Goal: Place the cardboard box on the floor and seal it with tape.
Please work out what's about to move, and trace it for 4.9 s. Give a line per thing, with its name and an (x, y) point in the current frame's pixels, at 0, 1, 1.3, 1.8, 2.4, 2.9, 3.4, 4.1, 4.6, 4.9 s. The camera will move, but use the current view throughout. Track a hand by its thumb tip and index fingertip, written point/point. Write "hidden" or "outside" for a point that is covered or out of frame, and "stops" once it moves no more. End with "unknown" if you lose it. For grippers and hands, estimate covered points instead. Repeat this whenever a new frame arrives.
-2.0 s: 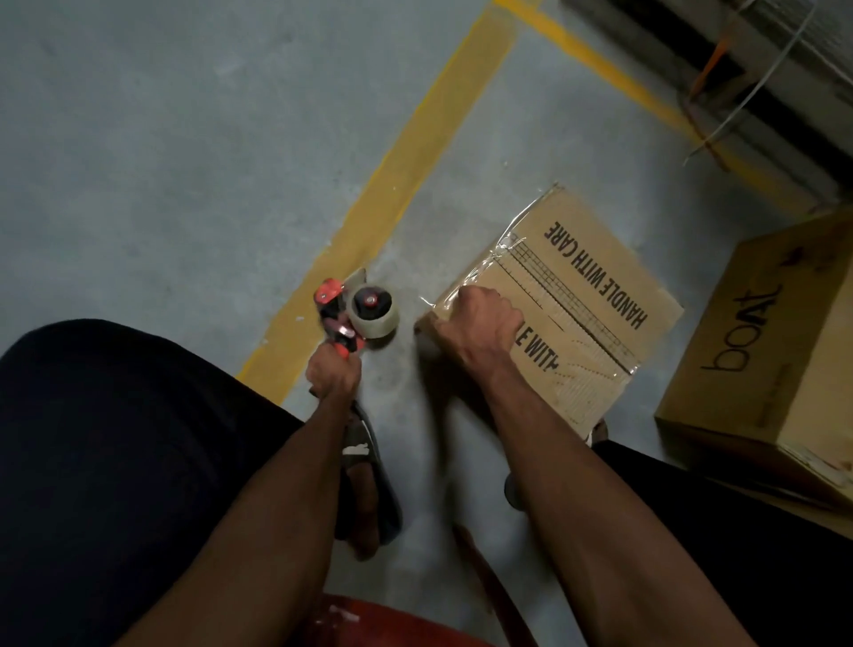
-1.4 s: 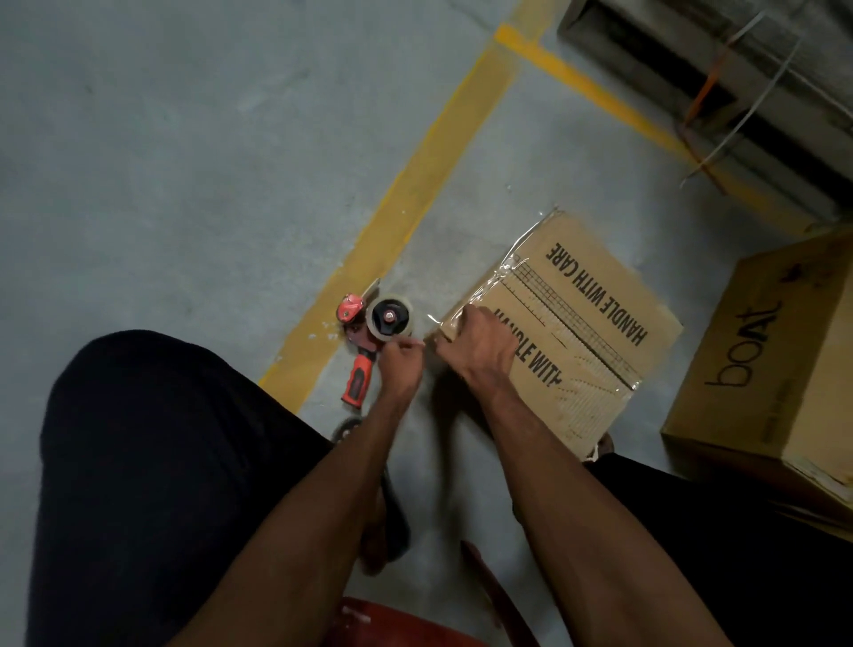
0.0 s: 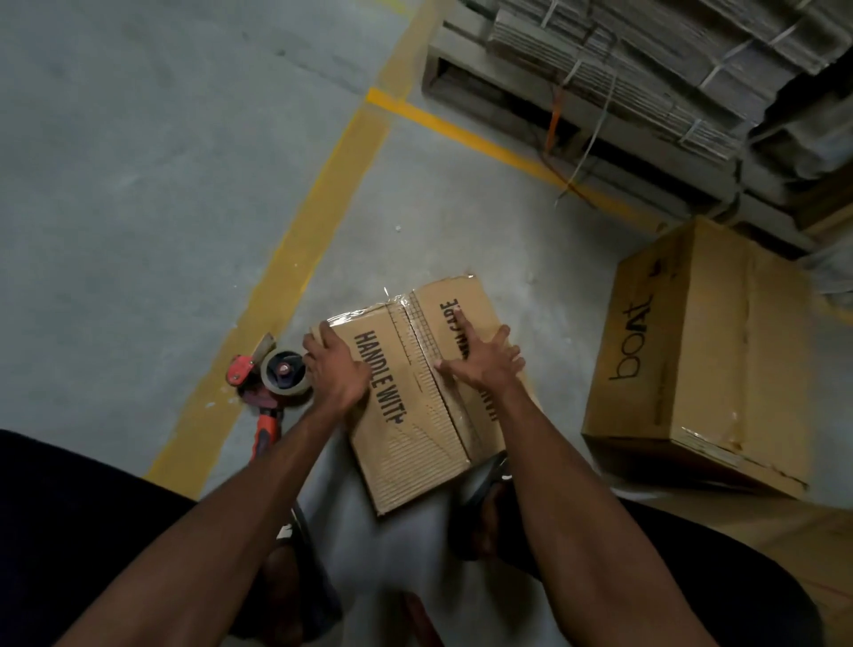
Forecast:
cardboard box printed HANDLE WITH CARE: (426, 390) (392, 431) (395, 432) (399, 433) (396, 433) (401, 431) (397, 431) (401, 430) (398, 439) (401, 444)
left hand: (359, 367)/(324, 328) (370, 338)/(366, 329) (381, 314)/(361, 330) (364, 310)/(361, 320) (384, 318)/(365, 335) (348, 299)/(360, 326) (384, 305)/(369, 310) (384, 318)/(369, 326) (341, 409)/(307, 368) (321, 458)/(297, 416)
right hand: (432, 361)/(461, 310) (386, 352)/(397, 323) (396, 324)/(400, 337) (485, 336)/(466, 348) (390, 329)/(392, 331) (468, 333)/(464, 347) (424, 329)/(422, 326) (458, 340)/(469, 344) (449, 425)/(478, 394) (438, 480)/(473, 446)

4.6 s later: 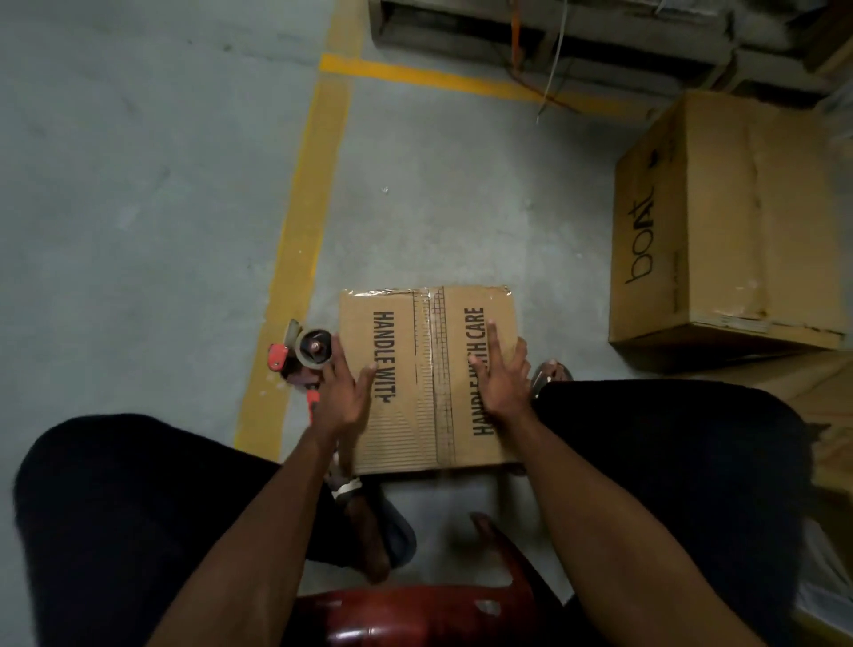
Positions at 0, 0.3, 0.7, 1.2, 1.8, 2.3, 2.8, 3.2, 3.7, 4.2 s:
cardboard box printed HANDLE WITH CARE: (429, 378) (433, 379) (452, 342) (441, 343) (444, 327) (440, 325) (415, 333) (414, 364) (429, 391) (430, 380)
left hand: (372, 363)/(333, 335) (366, 407)/(337, 378) (382, 376)/(357, 338) (365, 387)/(310, 376) (387, 371)/(370, 369) (388, 364)/(375, 379) (354, 369)/(369, 388) (322, 347)/(283, 337) (351, 361)/(335, 332) (325, 379)/(322, 387)
right hand: (472, 355)/(493, 322) (473, 405)/(498, 368) (466, 402)/(502, 361) (459, 404)/(496, 355) (423, 409)/(463, 372) (414, 378)/(417, 348) (369, 321)/(357, 247) (402, 321)/(438, 256) (446, 361)/(497, 316) (344, 405)/(341, 324)

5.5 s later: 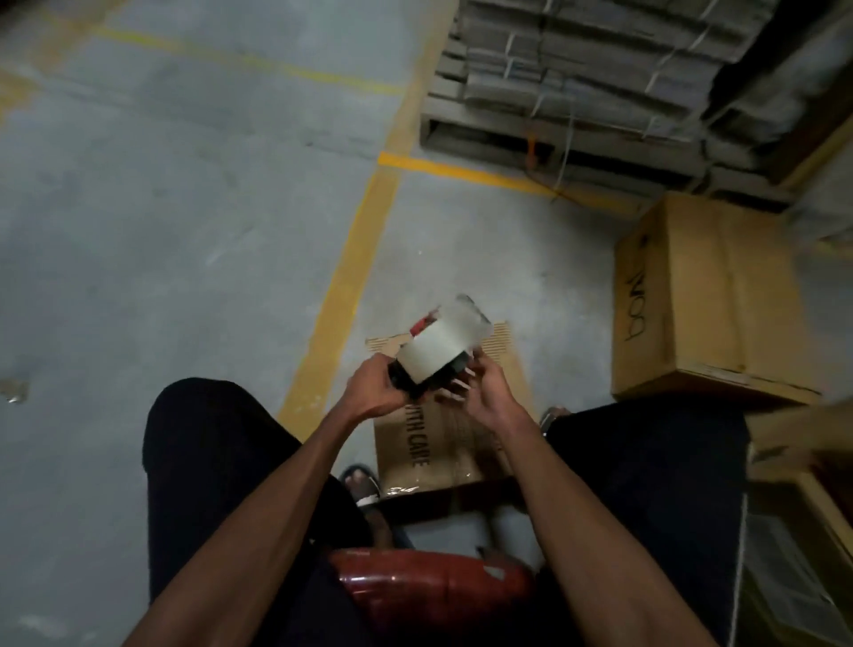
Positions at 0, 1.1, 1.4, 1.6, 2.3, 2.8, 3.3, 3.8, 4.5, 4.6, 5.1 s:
red tape dispenser with clear tape roll: (432, 350) (442, 379) (431, 380) (425, 374) (449, 402) (424, 363) (428, 325) (440, 322) (444, 317) stops
left hand: (426, 398)/(407, 389) (431, 448)/(423, 416) (427, 449)/(427, 438) (428, 440)/(431, 428) (421, 438)/(408, 423) (395, 392)/(384, 381) (396, 350)/(388, 337) (408, 347)/(400, 331) (415, 345)/(408, 327) (418, 345)/(409, 327) (423, 346)/(410, 326)
right hand: (472, 353)/(450, 364) (465, 388)/(459, 384) (479, 385)/(467, 398) (467, 401)/(455, 407) (470, 390)/(466, 392) (505, 351)/(506, 352) (513, 316)/(513, 319) (522, 323)/(518, 322) (509, 327)/(513, 328) (507, 326)/(524, 330) (495, 320)/(502, 324)

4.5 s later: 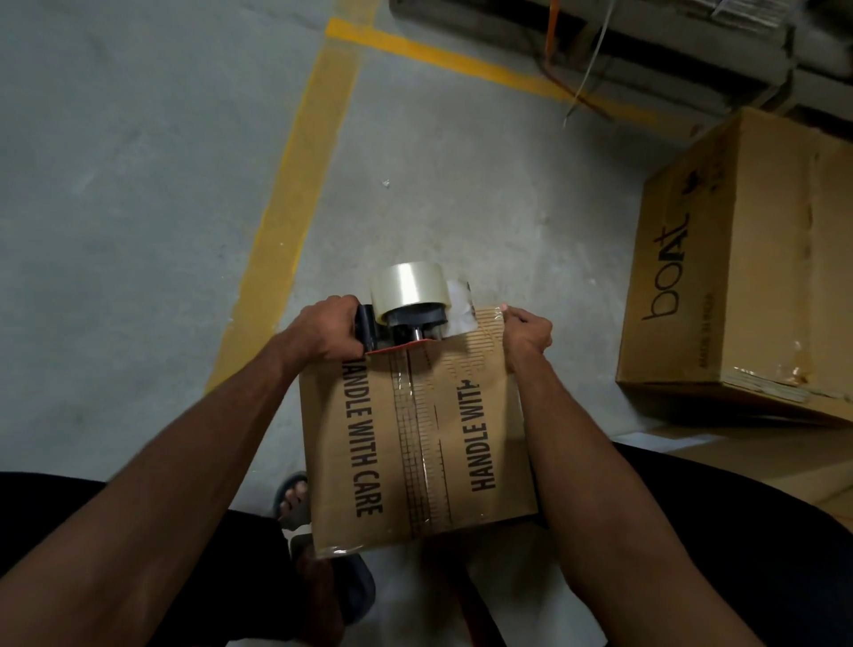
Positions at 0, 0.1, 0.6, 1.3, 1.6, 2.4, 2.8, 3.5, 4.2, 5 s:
cardboard box printed HANDLE WITH CARE: (416, 430) (416, 430) (416, 430) (416, 430) (416, 430) (416, 430) (416, 430) (416, 430) (416, 430) (430, 416)
red tape dispenser with clear tape roll: (411, 308) (410, 308) (412, 306) (315, 319) (320, 317) (263, 336) (263, 336) (257, 356) (253, 340) (238, 357)
left hand: (367, 348)/(358, 320) (371, 349)/(359, 320) (378, 351)/(360, 318) (268, 363)/(253, 338) (266, 360)/(255, 336) (201, 374)/(194, 346) (202, 378)/(198, 355) (194, 389)/(193, 364) (243, 387)/(222, 374) (304, 338)/(306, 336)
right hand: (504, 312)/(509, 311) (501, 310)/(523, 312) (485, 307)/(495, 311) (413, 340)/(398, 322) (353, 373)/(356, 351) (356, 372)/(364, 330) (265, 320)/(302, 323) (194, 370)/(276, 356) (290, 339)/(319, 343) (334, 372)/(334, 338)

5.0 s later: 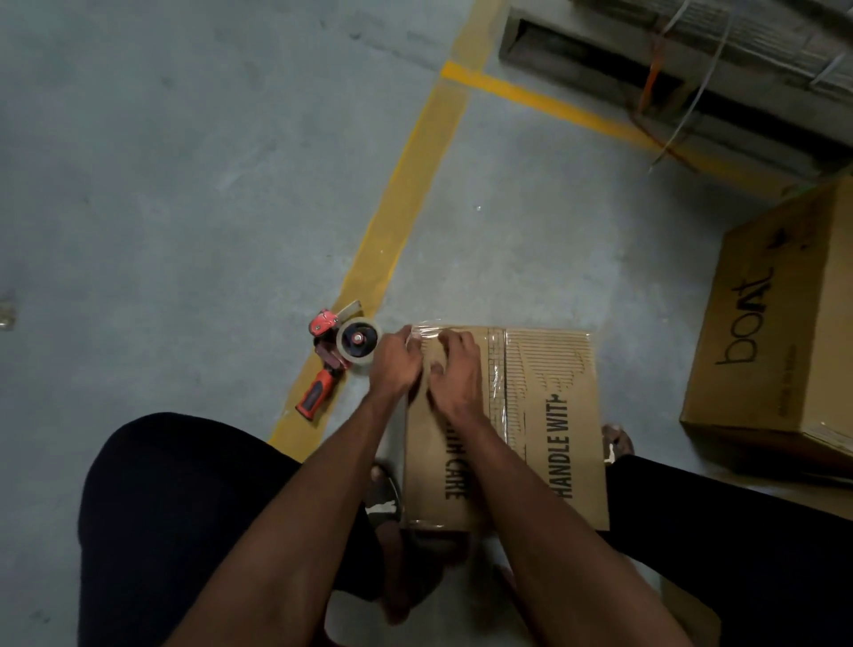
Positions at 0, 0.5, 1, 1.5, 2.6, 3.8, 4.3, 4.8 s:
cardboard box printed HANDLE WITH CARE: (504, 424) (509, 425) (498, 429) (503, 427) (501, 430) (507, 435) (516, 408) (516, 399)
left hand: (416, 335)/(412, 334) (436, 322)/(426, 338) (430, 316)/(414, 327) (430, 312)/(418, 326) (474, 324)/(442, 341) (448, 476)/(420, 405) (446, 454)/(426, 404) (477, 411)/(466, 332)
right hand: (438, 368)/(441, 338) (442, 348)/(443, 319) (514, 316)/(520, 334) (553, 316)/(549, 331) (542, 330)/(544, 336) (544, 483)/(576, 432) (532, 478)/(577, 434) (534, 457)/(595, 398)

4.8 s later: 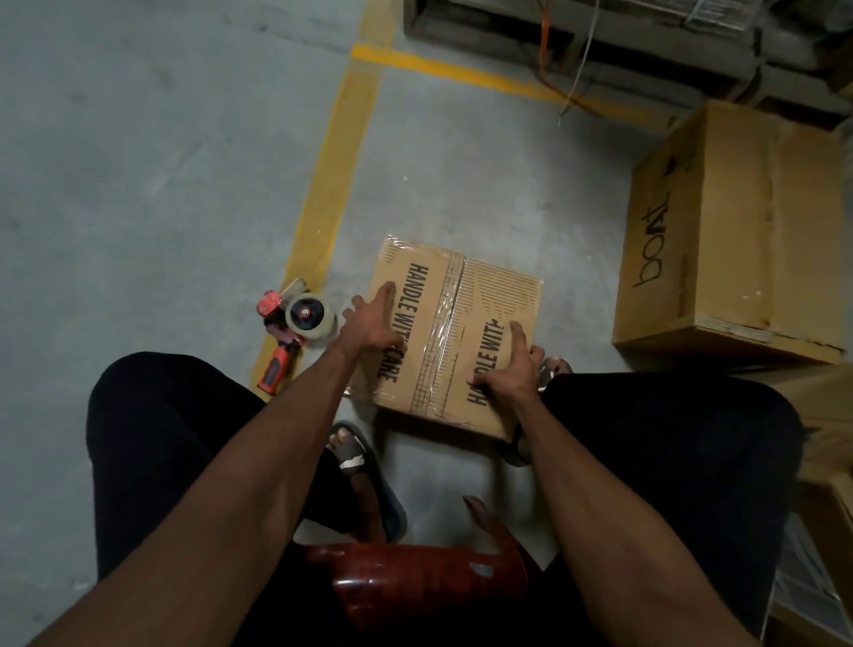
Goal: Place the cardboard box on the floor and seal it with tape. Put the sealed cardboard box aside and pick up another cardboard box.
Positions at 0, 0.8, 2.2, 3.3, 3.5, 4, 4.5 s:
cardboard box printed HANDLE WITH CARE: (446, 336) (43, 194) outside hidden hidden hidden hidden
left hand: (409, 349)/(391, 283) (30, 274)/outside outside (590, 256)/(606, 206) (806, 361)/(822, 317) outside outside
right hand: (467, 382)/(516, 324) (151, 250)/(121, 84) outside (621, 270)/(659, 218) (801, 372)/(840, 332) outside outside

